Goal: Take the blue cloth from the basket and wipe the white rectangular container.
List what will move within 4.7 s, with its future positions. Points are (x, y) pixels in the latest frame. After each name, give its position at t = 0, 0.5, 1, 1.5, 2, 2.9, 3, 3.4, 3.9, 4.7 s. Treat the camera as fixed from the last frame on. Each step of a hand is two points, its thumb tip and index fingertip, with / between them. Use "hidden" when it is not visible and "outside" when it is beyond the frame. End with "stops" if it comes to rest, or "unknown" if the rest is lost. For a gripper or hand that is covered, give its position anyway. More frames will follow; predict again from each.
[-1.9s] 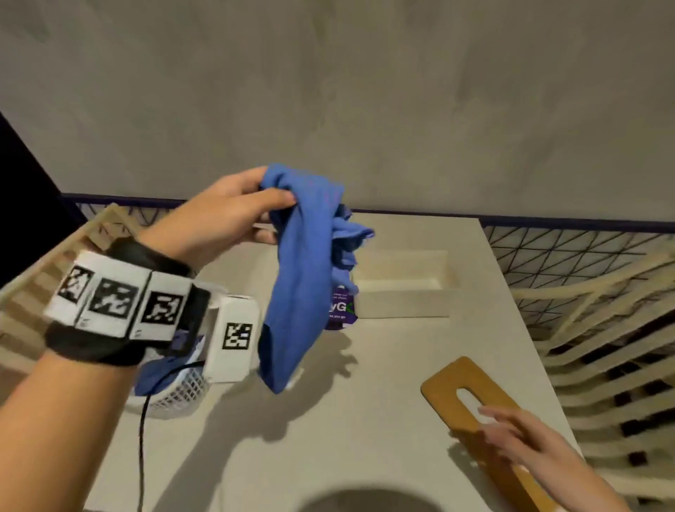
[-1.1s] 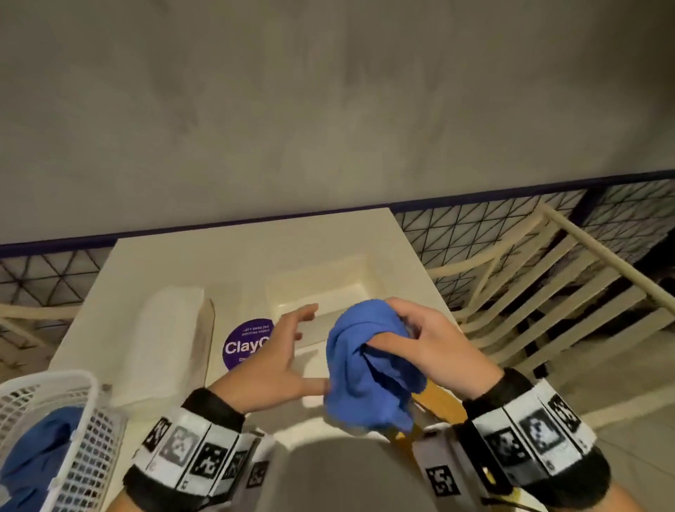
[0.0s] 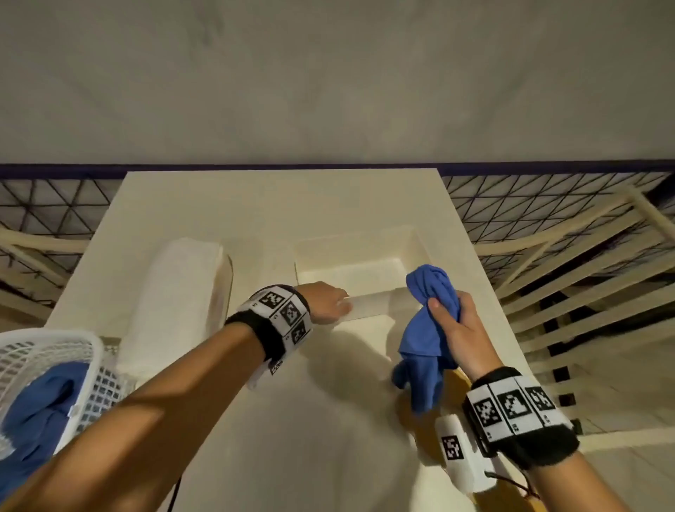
blue cloth: (426, 333) (423, 331) (364, 297) (291, 291) (336, 306) (307, 325) (281, 343) (313, 339) (353, 336) (308, 283)
white rectangular container: (356, 277) (350, 280) (324, 247) (327, 238) (312, 230) (311, 241) (317, 241) (333, 226) (301, 247) (321, 243)
left hand: (349, 302)/(344, 302) (345, 260)/(318, 265) (296, 256)/(290, 253) (246, 213)/(288, 241) (227, 206)/(292, 237) (238, 233)/(281, 261) (251, 229)/(309, 258) (235, 219)/(304, 249) (241, 241)/(270, 251) (263, 270)/(267, 285)
right hand: (431, 297)/(435, 294) (419, 303)/(423, 269) (378, 306)/(341, 285) (294, 313)/(270, 307) (258, 319)/(233, 310) (316, 328)/(291, 314) (300, 350)/(270, 341) (307, 277)/(284, 255) (343, 268)/(326, 243) (320, 289)/(297, 260)

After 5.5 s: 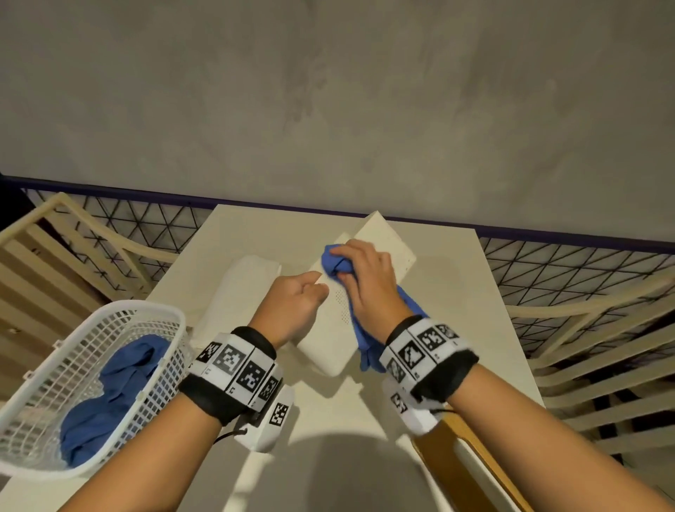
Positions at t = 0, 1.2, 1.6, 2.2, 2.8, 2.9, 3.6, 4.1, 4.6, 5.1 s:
blue cloth: (354, 306) (381, 267) (309, 307) (360, 322) (424, 331) (429, 333) (420, 340) (419, 295) (377, 274) (363, 285)
white rectangular container: (340, 301) (351, 287) (343, 256) (344, 280) (399, 274) (413, 271) (367, 334) (365, 305) (353, 318) (347, 299)
left hand: (326, 286)/(311, 299) (319, 280)/(324, 292) (304, 227)/(335, 258) (320, 238)/(335, 283) (366, 248)/(373, 279) (380, 250)/(388, 276) (327, 229)/(356, 261) (334, 228)/(371, 253) (338, 241)/(373, 262) (321, 213)/(367, 247)
right hand: (346, 270)/(330, 248) (388, 275)/(379, 247) (316, 317)/(295, 283) (349, 254)/(339, 229) (452, 256)/(428, 264) (470, 245)/(441, 253) (410, 311)/(414, 285) (421, 238)/(426, 233) (378, 282)/(372, 245) (374, 301)/(356, 280)

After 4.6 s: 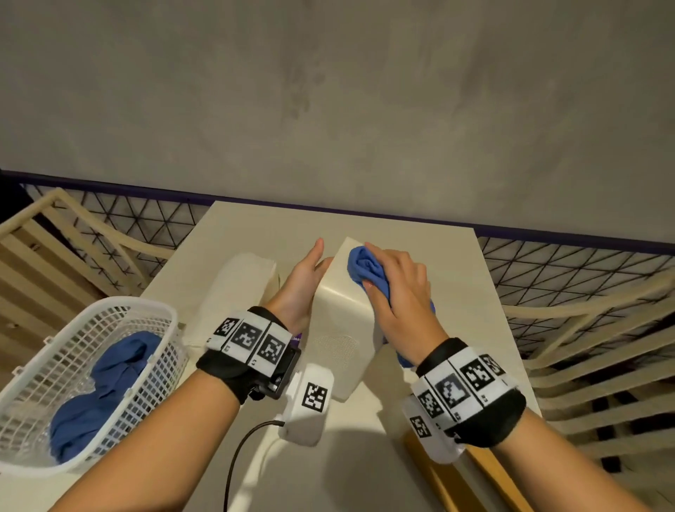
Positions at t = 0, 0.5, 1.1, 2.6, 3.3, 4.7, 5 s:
blue cloth: (367, 272) (353, 284) (348, 286) (343, 263) (372, 284) (422, 321) (419, 329)
white rectangular container: (343, 317) (336, 298) (353, 291) (338, 304) (339, 290) (363, 330) (366, 339)
left hand: (328, 239)/(365, 260) (311, 210)/(358, 245) (321, 214)/(343, 249) (311, 231)/(331, 245) (315, 243)/(331, 261) (329, 254)/(368, 293) (359, 270)/(379, 290)
right hand: (367, 281)/(362, 243) (363, 300)/(346, 278) (364, 311)/(337, 291) (353, 269)/(328, 247) (380, 292)/(357, 269) (406, 279)/(402, 267) (382, 279)/(370, 268)

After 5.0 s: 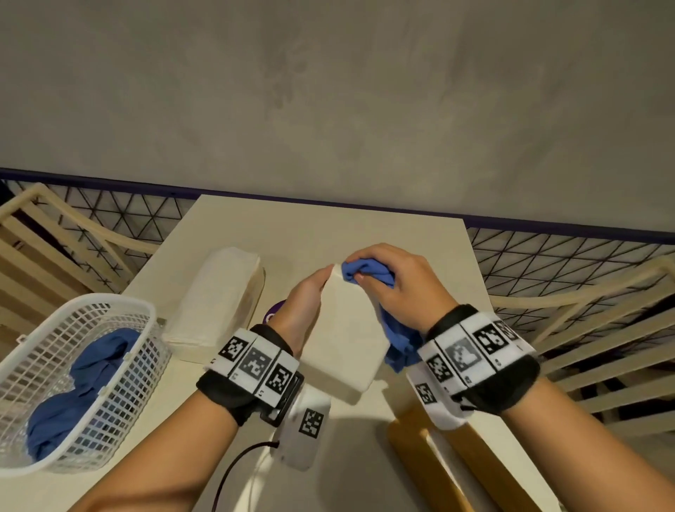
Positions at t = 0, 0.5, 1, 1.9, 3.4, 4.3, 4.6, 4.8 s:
blue cloth: (394, 322) (380, 310) (388, 314) (365, 284) (397, 280) (364, 322) (357, 307) (357, 271)
white rectangular container: (344, 333) (335, 325) (336, 324) (355, 272) (339, 289) (363, 292) (356, 289) (348, 306)
left hand: (336, 263)/(357, 283) (324, 258)/(348, 272) (321, 270)/(315, 287) (328, 250)/(340, 267) (314, 268)/(331, 274) (338, 259)/(349, 284) (328, 259)/(338, 277) (316, 246)/(349, 267)
right hand: (358, 272)/(346, 261) (348, 260)/(337, 249) (366, 282)/(356, 270) (359, 286)/(346, 268) (397, 237)/(399, 228) (371, 343)/(345, 309) (373, 334)/(343, 292) (369, 282)/(343, 247)

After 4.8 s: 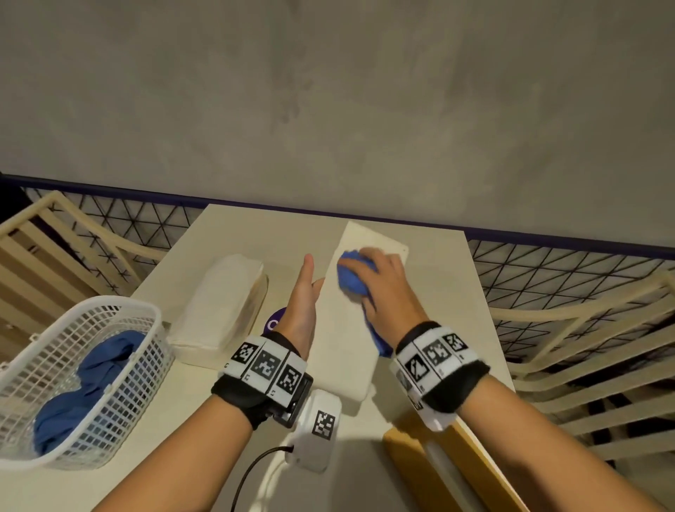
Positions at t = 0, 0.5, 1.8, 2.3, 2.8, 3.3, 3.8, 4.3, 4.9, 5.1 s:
blue cloth: (355, 278) (338, 257) (359, 272) (336, 264) (337, 316) (396, 300) (390, 299) (339, 280) (354, 282) (336, 271)
white rectangular container: (346, 311) (330, 316) (313, 295) (320, 295) (325, 281) (337, 323) (330, 314) (323, 311) (328, 308) (333, 308)
left hand: (316, 253)/(347, 274) (297, 247)/(339, 271) (296, 263)/(309, 275) (308, 258)/(332, 268) (295, 242)/(325, 267) (335, 256)/(340, 268) (288, 230)/(341, 261) (290, 224)/(338, 256) (304, 229)/(348, 257) (317, 236)/(352, 273)
right hand: (367, 288)/(342, 255) (337, 272)/(326, 246) (365, 260)/(357, 237) (341, 279)/(324, 255) (310, 347)/(287, 331) (397, 258)/(392, 254) (384, 264)/(384, 242) (338, 289)/(322, 275) (349, 291)/(339, 277) (336, 278)/(318, 260)

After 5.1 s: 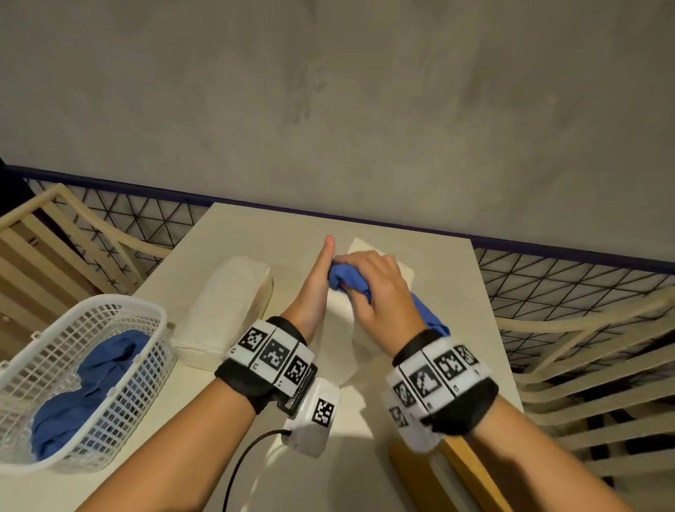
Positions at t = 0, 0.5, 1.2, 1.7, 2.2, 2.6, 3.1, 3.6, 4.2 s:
blue cloth: (350, 280) (336, 276) (395, 325) (401, 346) (347, 302) (385, 345) (373, 266) (376, 323) (399, 343)
white rectangular container: (346, 317) (333, 323) (354, 332) (351, 320) (345, 359) (331, 298) (329, 292) (305, 294) (360, 297)
left hand: (332, 242)/(366, 282) (319, 239)/(358, 268) (357, 312)/(365, 288) (346, 311)/(354, 312) (334, 273)/(361, 299) (290, 240)/(307, 256) (311, 228)/(330, 254) (265, 235)/(277, 256) (357, 262)/(365, 268)
right hand: (350, 287)/(332, 267) (335, 280)/(317, 262) (381, 274)/(381, 265) (400, 283)/(396, 275) (342, 300)/(329, 283) (384, 294)/(382, 278) (367, 238)/(362, 218) (374, 275)/(372, 270) (371, 300)/(395, 280)

